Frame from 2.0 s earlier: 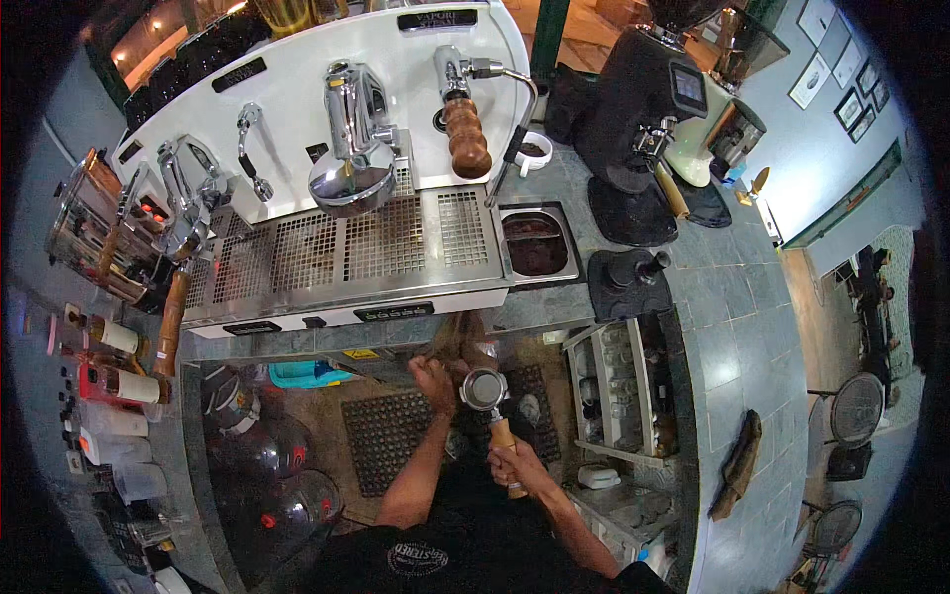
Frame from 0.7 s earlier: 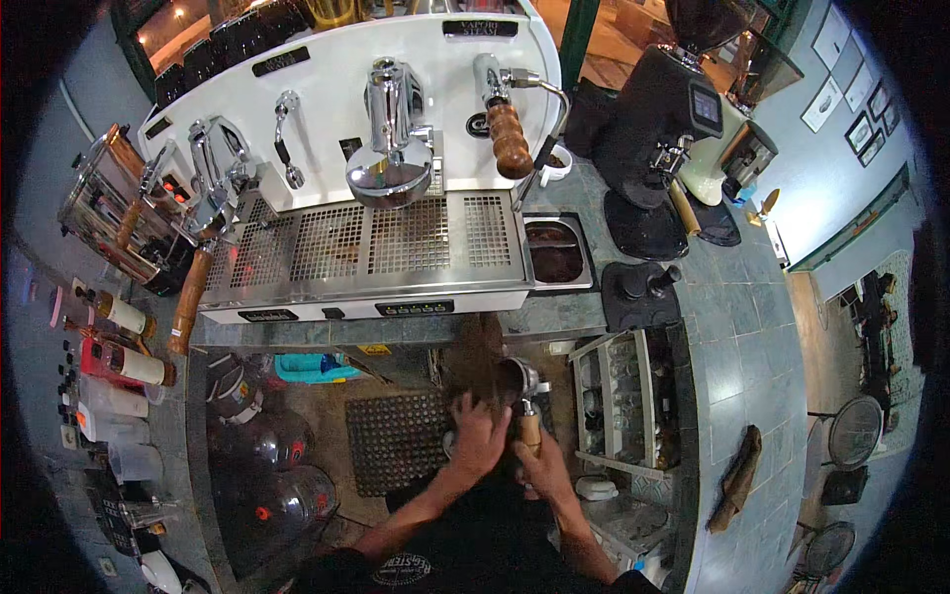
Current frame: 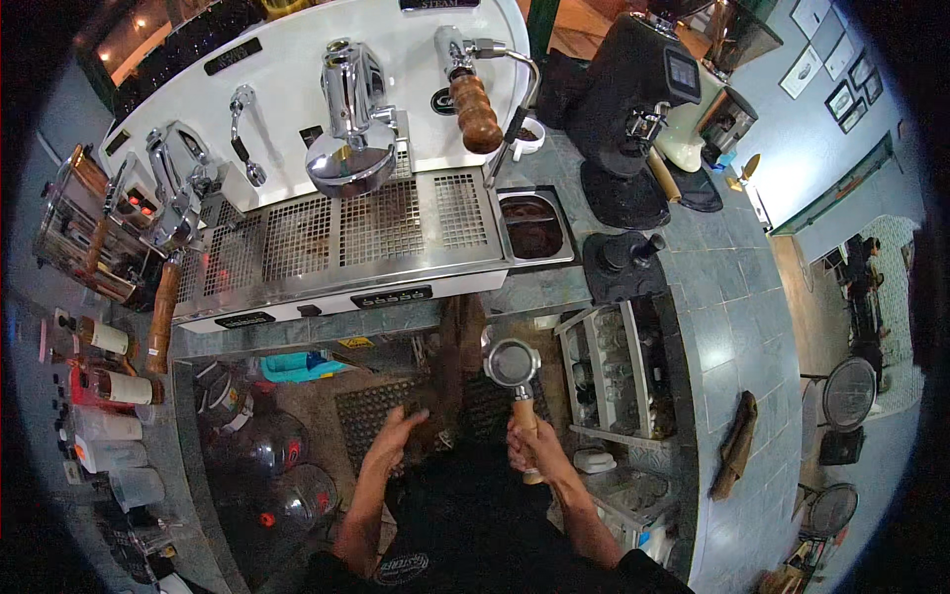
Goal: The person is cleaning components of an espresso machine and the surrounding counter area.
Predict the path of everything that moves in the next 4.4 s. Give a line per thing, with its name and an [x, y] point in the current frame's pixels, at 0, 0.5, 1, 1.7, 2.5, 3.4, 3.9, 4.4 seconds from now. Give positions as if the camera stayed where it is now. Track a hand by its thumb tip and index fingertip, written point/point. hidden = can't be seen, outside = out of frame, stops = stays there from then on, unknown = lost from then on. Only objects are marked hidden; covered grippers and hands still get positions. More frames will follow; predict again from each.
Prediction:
wood-handled portafilter: [522, 398] [515, 389] [508, 410] [508, 390] [511, 389] [501, 420] [501, 393] [501, 403]
large brown towel: [450, 371] [455, 372] [470, 353] [454, 344] [458, 346] [475, 353] [482, 337] [471, 341]
left hand: [426, 410]/[427, 405] [419, 389]/[436, 388] [468, 400]/[473, 386] [481, 393]/[478, 381] [479, 391]/[478, 372] [477, 379]/[484, 351] [474, 363]/[484, 349] [471, 357]/[483, 348]
right hand: [513, 430]/[511, 428] [508, 419]/[517, 411] [499, 436]/[501, 428] [500, 431]/[510, 416] [504, 430]/[516, 417] [499, 457]/[497, 447] [492, 428]/[504, 415] [498, 440]/[503, 433]

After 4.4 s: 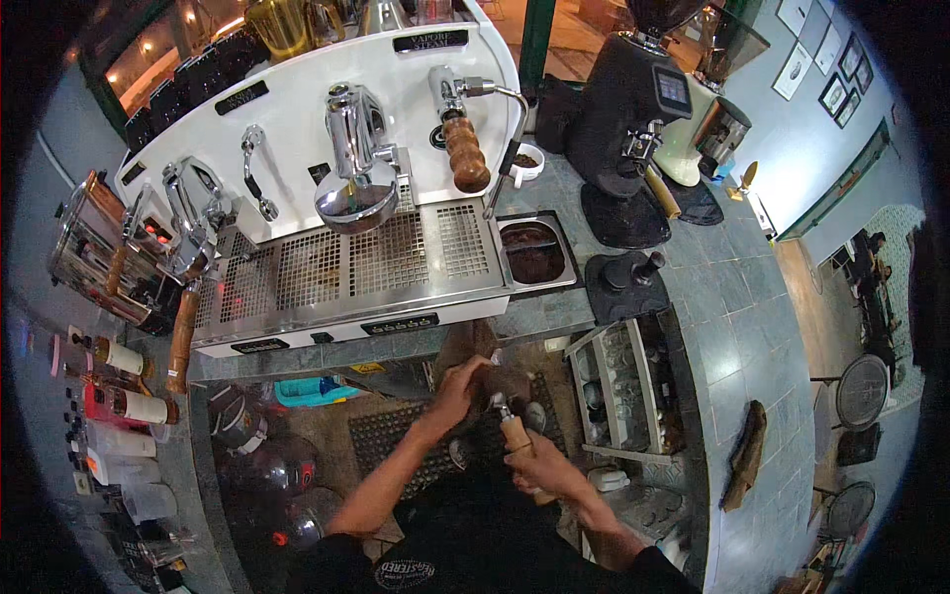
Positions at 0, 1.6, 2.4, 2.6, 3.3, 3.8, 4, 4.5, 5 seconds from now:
wood-handled portafilter: [508, 422] [521, 421] [504, 423] [504, 418] [514, 403] [518, 407] [511, 400] [524, 400] [526, 416]
large brown towel: [478, 364] [453, 381] [463, 367] [459, 369] [467, 363] [470, 363] [462, 360] [473, 359] [463, 372]
left hand: [478, 379]/[490, 370] [410, 406]/[430, 387] [470, 422]/[469, 388] [488, 422]/[474, 381] [481, 393]/[488, 389] [481, 393]/[497, 383] [478, 393]/[488, 381] [481, 393]/[485, 387] [417, 403]/[438, 400]
right hand: [505, 458]/[510, 451] [511, 458]/[513, 448] [494, 457]/[499, 437] [496, 456]/[500, 438] [503, 448]/[517, 430] [508, 448]/[521, 425] [498, 446]/[514, 423] [507, 441]/[517, 422] [511, 456]/[512, 444]

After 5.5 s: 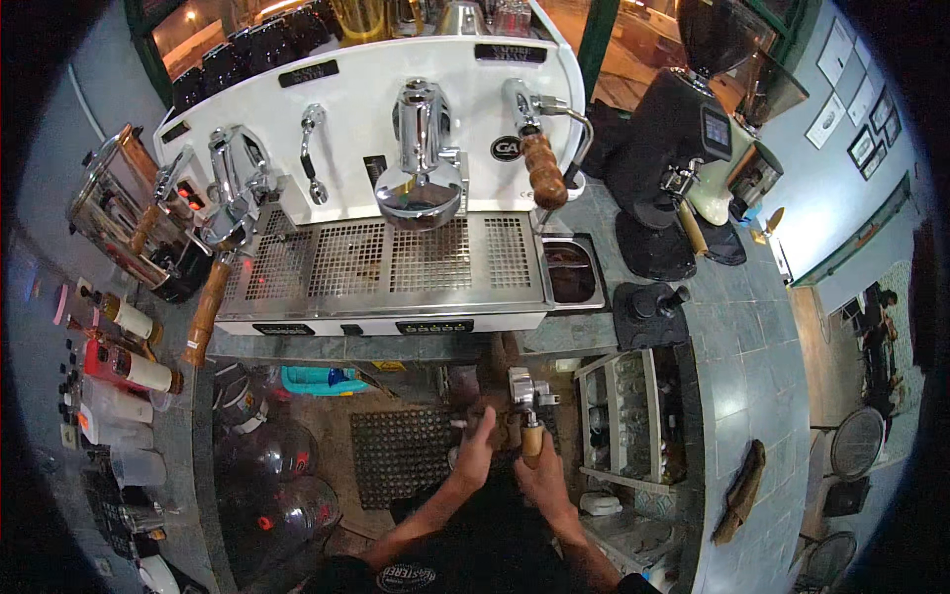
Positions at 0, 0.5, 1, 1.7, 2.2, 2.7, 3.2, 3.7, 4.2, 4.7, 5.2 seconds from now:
wood-handled portafilter: [530, 417] [525, 411] [525, 416] [536, 420] [531, 472] [523, 442] [529, 429] [526, 428] [527, 429] [523, 423] [518, 405]
large brown towel: [497, 374] [492, 368] [494, 369] [475, 396] [506, 386] [496, 360] [491, 351] stops
left hand: [488, 407]/[506, 408] [502, 408]/[501, 400] [506, 416]/[504, 410] [419, 395]/[451, 391] [507, 439]/[531, 431] [502, 418]/[510, 394] [437, 348]/[405, 323] [450, 329]/[408, 303] [451, 330]/[358, 323] [453, 329]/[359, 324] [451, 331]/[355, 334]
right hand: [518, 458]/[531, 438] [513, 458]/[525, 439] [515, 463]/[530, 442] [520, 455]/[522, 448] [528, 449]/[525, 449] [519, 481]/[518, 470] [516, 468]/[521, 456] [512, 470]/[517, 456] [512, 468]/[517, 457] [509, 462]/[514, 452] [511, 441]/[508, 436]

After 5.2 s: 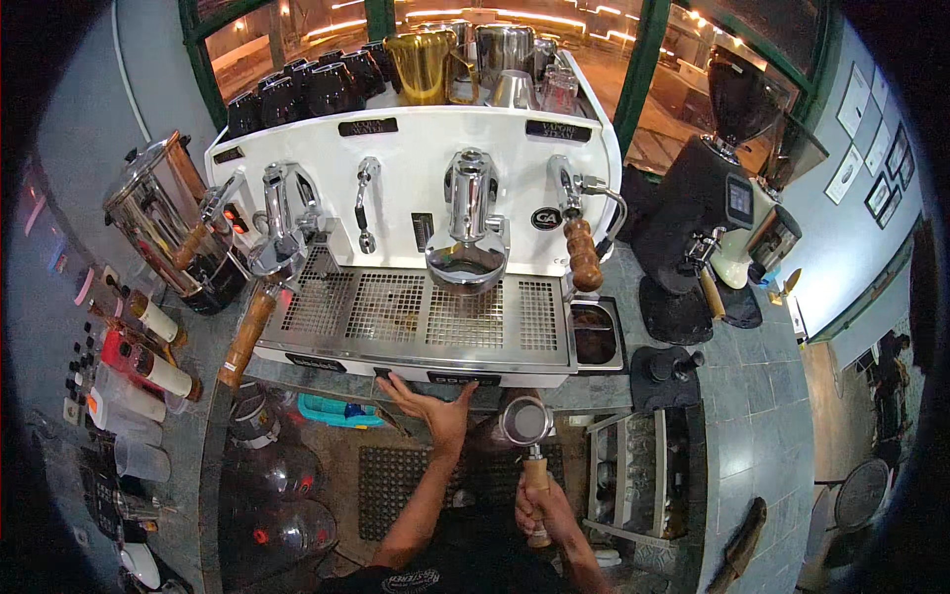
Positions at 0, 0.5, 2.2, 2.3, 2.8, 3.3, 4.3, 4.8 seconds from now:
wood-handled portafilter: [534, 457] [530, 408] [531, 398] [531, 395] [517, 374] [442, 341] [424, 318] [425, 306]
left hand: [477, 383]/[387, 377] [479, 383]/[385, 380] [457, 390]/[395, 382] [436, 399]/[416, 389] [379, 369]/[395, 372] [375, 441]/[381, 433] [394, 460]/[402, 456] [404, 460]/[411, 460]
right hand: [524, 490]/[521, 485] [525, 441]/[507, 437] [522, 433]/[508, 427] [521, 430]/[509, 423] [486, 408]/[486, 395] [409, 362]/[402, 367] [394, 331]/[390, 333] [384, 317]/[386, 319]

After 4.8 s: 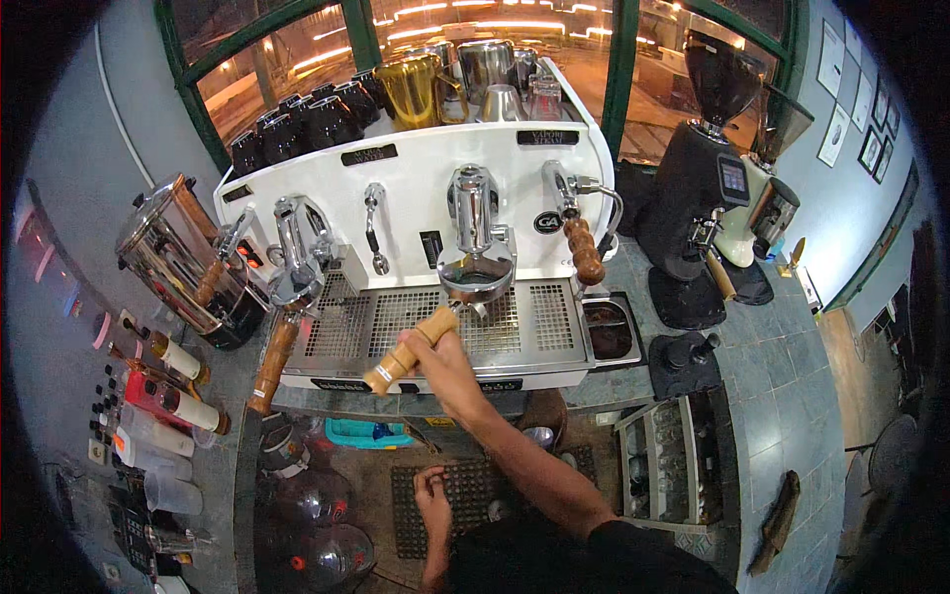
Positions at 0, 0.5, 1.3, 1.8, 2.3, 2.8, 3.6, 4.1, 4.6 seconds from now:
wood-handled portafilter: [442, 319] [445, 322] [475, 343] stops
large brown towel: [543, 410] [543, 410] [536, 418] [518, 435] [556, 447] [544, 430] stops
small folded brown cloth: [778, 521] [778, 521] [778, 521] [778, 521] [778, 521] [768, 491] outside outside outside
left hand: [436, 473]/[443, 472] [444, 482]/[448, 480] [489, 464]/[498, 463] [516, 463]/[509, 444] [596, 504]/[590, 490] [662, 476]/[657, 470] outside outside outside
right hand: [404, 334]/[406, 337] [417, 333]/[419, 332] [563, 426]/[554, 429] [539, 472]/[534, 462] [626, 451]/[627, 435] [747, 490]/[758, 475] outside outside outside

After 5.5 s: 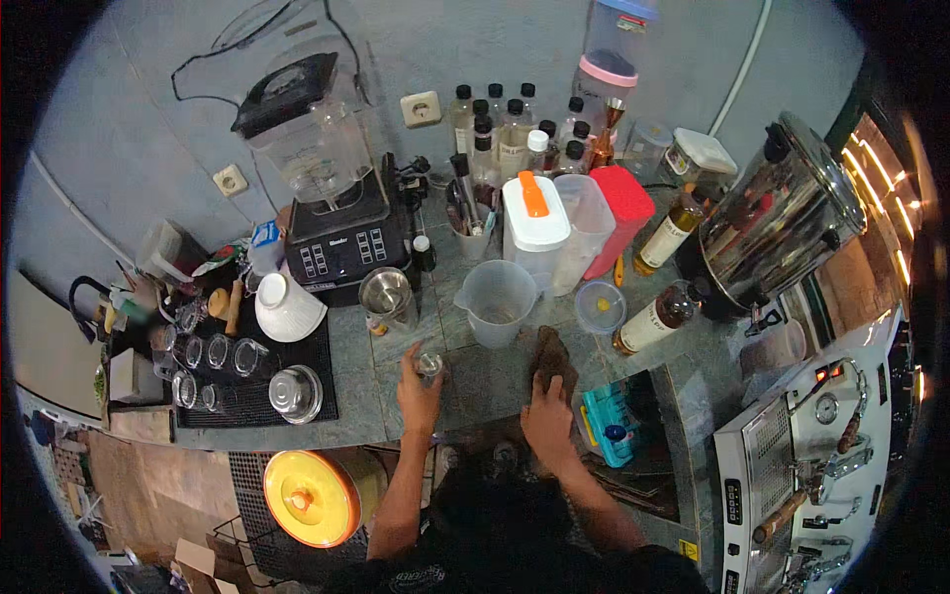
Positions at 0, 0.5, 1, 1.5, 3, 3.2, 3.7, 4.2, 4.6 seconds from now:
small folded brown cloth: [551, 364] [503, 376] [541, 380] [554, 405] [539, 348] stops
small steel jigger: [429, 365] [388, 382] [407, 365] [399, 369] [348, 373] [340, 335] [283, 344] [293, 339] [296, 343]
clear plastic measuring jug: [497, 303] [473, 295] stops
left hand: [441, 376]/[414, 344] [405, 388]/[381, 364] [420, 373]/[406, 354] [409, 378]/[395, 353] [368, 378]/[335, 359] [364, 346]/[320, 318] [301, 358]/[278, 334] [311, 350]/[296, 328] [317, 354]/[293, 326]
right hand: [527, 409]/[540, 373] [496, 421]/[498, 389] [557, 411]/[565, 376] [578, 427]/[578, 389] [543, 379]/[558, 346] [543, 376]/[560, 348] [550, 374]/[564, 348] stops

